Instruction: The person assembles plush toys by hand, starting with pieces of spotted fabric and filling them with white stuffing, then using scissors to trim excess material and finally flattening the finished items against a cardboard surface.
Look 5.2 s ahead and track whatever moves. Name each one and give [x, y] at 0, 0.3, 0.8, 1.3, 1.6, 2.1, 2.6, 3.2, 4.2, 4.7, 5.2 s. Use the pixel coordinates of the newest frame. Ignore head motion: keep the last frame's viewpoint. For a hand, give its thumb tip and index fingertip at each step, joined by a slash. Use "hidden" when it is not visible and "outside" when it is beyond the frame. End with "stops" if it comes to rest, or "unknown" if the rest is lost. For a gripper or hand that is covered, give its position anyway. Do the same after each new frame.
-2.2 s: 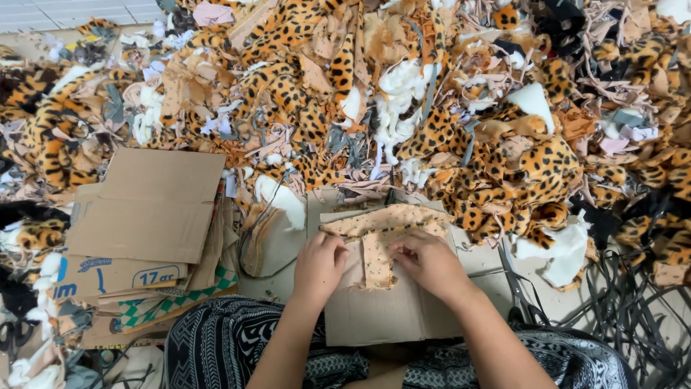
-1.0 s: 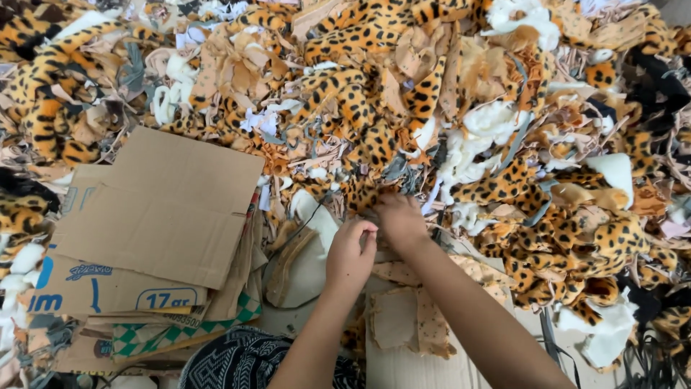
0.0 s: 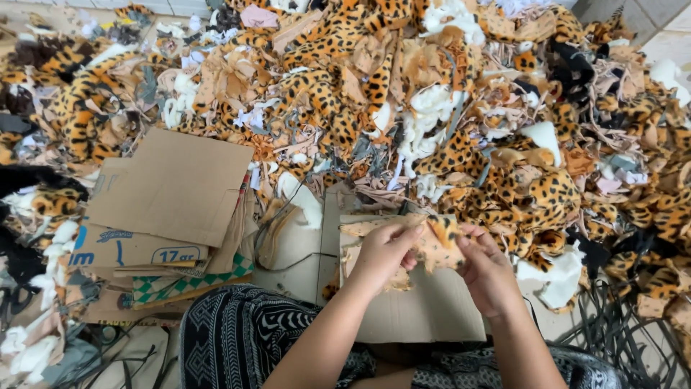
angular spotted fabric scrap: [436, 244] [439, 253] [421, 257] [424, 258] [427, 257] [433, 259] [425, 257] [442, 257] stops
left hand: [422, 229]/[425, 244] [414, 248]/[416, 251] [400, 255]/[393, 250] [400, 266]/[397, 253] [396, 263]/[395, 255] [392, 268]/[392, 264] [402, 278]/[397, 259] [409, 235]/[405, 226] [372, 201]/[377, 198] [377, 210]/[377, 193] [363, 177]/[369, 184]
right hand: [461, 241]/[458, 231] [448, 249]/[461, 224] [421, 269]/[436, 230] [430, 276]/[427, 266] [429, 276]/[435, 270] [442, 274]/[447, 266] [427, 273]/[426, 264] [426, 238]/[423, 233] [388, 214]/[387, 189] [372, 162]/[382, 163] [387, 183]/[398, 175]

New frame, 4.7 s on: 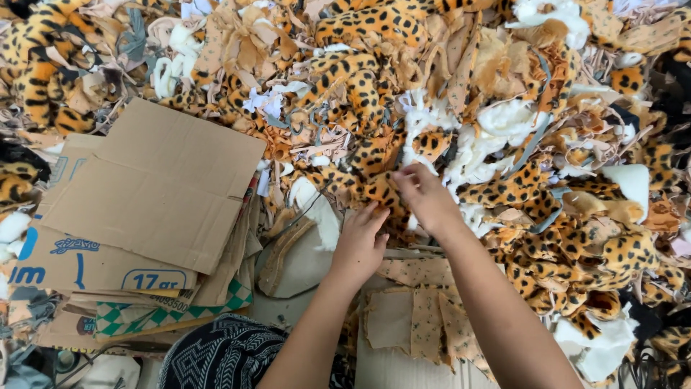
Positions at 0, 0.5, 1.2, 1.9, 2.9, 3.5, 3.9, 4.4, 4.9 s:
crumpled leopard fur scrap: [373, 190] [394, 191] [370, 171] hidden hidden hidden hidden hidden hidden
short spotted fabric strip: hidden hidden [429, 134] [449, 139] [417, 329] [399, 332] [400, 343] [408, 360] [409, 361]
left hand: [386, 233]/[388, 210] [378, 199]/[381, 201] [395, 188]/[373, 169] [374, 199]/[368, 203] [382, 304]/[381, 286] [358, 319]/[358, 308] [355, 315]/[354, 304] [357, 338]/[359, 329] [366, 334]/[373, 327]
right hand: [390, 175]/[399, 173] [405, 207]/[421, 201] [427, 201]/[424, 184] [456, 141]/[462, 132] [447, 331]/[451, 308] [431, 334]/[438, 317] [440, 346]/[442, 328] [448, 348]/[444, 333] [442, 346]/[433, 336]

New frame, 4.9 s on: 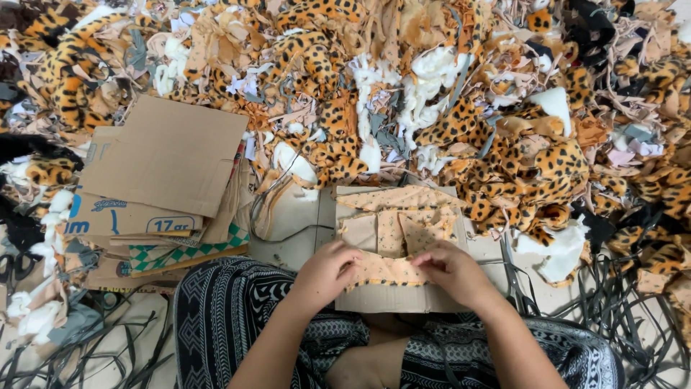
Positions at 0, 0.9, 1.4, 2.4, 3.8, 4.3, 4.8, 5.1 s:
short spotted fabric strip: [385, 271] [401, 266] stops
long tapered spotted fabric strip: [387, 30] [387, 30] [379, 63] [434, 222] [432, 286] [432, 293] stops
stringy white plush clump: [428, 86] [428, 86] [428, 86] [428, 86] [428, 86] [428, 86] [428, 86] [446, 98]
left hand: [354, 265]/[361, 261] [394, 199]/[399, 193] [364, 168]/[373, 166] [395, 235]/[390, 233] [391, 281]/[392, 285] [391, 213]/[396, 211] [368, 206]/[376, 205] [370, 202]/[379, 201]
right hand: [422, 272]/[416, 266] [418, 105]/[417, 80] [374, 127]/[366, 108] [478, 207]/[469, 209] [445, 276]/[435, 277] [453, 188]/[447, 181] [433, 176]/[439, 177] [448, 125]/[447, 120]

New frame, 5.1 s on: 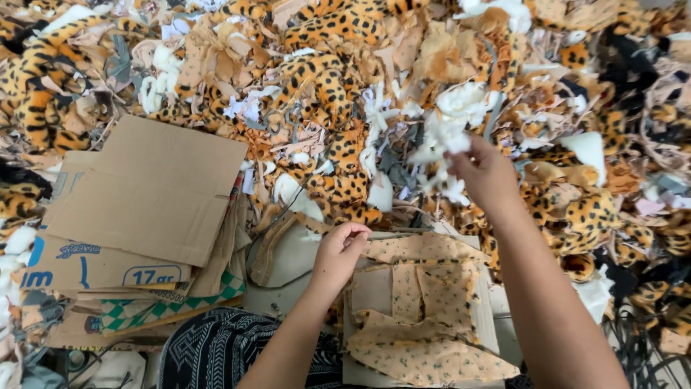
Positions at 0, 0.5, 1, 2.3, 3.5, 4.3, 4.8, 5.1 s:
white plush strip: [375, 168] [375, 168] [384, 184] [392, 221] [443, 275] [430, 241] [421, 239] [424, 241]
left hand: [363, 236]/[372, 233] [405, 212]/[410, 204] [374, 206]/[382, 203] [388, 206]/[394, 218] [453, 277]/[443, 271] [408, 244]/[398, 228] [389, 237]/[391, 228] [387, 235]/[385, 227]
right hand: [452, 157]/[450, 151] [483, 143]/[477, 130] [390, 186]/[400, 189] [425, 263]/[409, 248] [447, 292]/[454, 220] [445, 250]/[461, 251] [450, 244]/[452, 233] [459, 249]/[464, 232]

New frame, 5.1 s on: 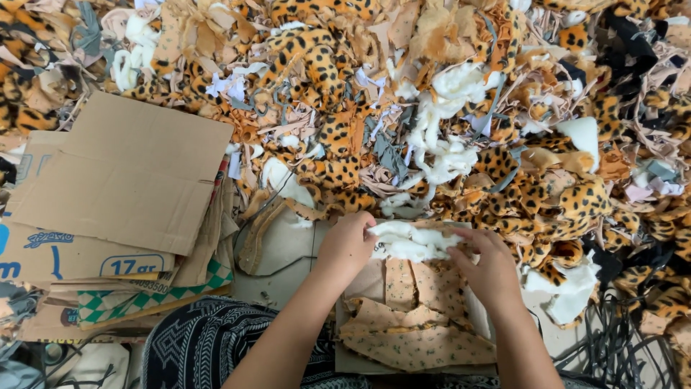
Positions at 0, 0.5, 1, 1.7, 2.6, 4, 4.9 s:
small leopard fur patch: hidden hidden hidden [403, 149] [439, 277] [452, 289] [452, 289]
oblong leopard fur piece: hidden hidden hidden hidden hidden [396, 228] [434, 277]
left hand: [375, 235]/[373, 225] [370, 234]/[372, 234] [349, 192]/[351, 188] [345, 190]/[352, 187] [360, 202]/[364, 197] [360, 196]/[375, 212] [413, 274]/[390, 253]
right hand: [451, 248]/[456, 230] [449, 257]/[445, 245] [378, 193]/[369, 184] [417, 151]/[423, 144] [457, 275]/[464, 269] [431, 224]/[433, 228] [470, 250]/[462, 236]

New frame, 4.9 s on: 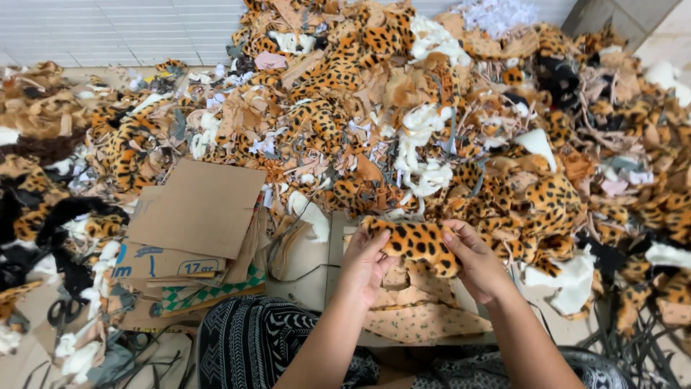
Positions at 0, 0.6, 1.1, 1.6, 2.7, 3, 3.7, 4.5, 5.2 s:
oblong leopard fur piece: [415, 243] [463, 236] [450, 216] [393, 241] [384, 255] [384, 259] [388, 271] stops
curled leopard fur strip: [345, 194] [345, 194] [345, 194] [345, 194] [345, 194] [345, 194] [356, 199] [386, 162] [431, 203]
left hand: [391, 232]/[378, 225] [445, 220]/[434, 199] [441, 211]/[445, 202] [370, 246]/[360, 233] [365, 249]/[366, 242] [370, 264]/[371, 254] [352, 196]/[344, 181] [383, 155]/[376, 143] [424, 198]/[422, 180]
right hand: [453, 233]/[448, 226] [459, 225]/[449, 199] [433, 263]/[410, 222] [420, 255]/[429, 234] [433, 250]/[430, 237] [423, 265]/[413, 257] [423, 235]/[416, 231] [391, 170]/[386, 166] [436, 238]/[441, 227]

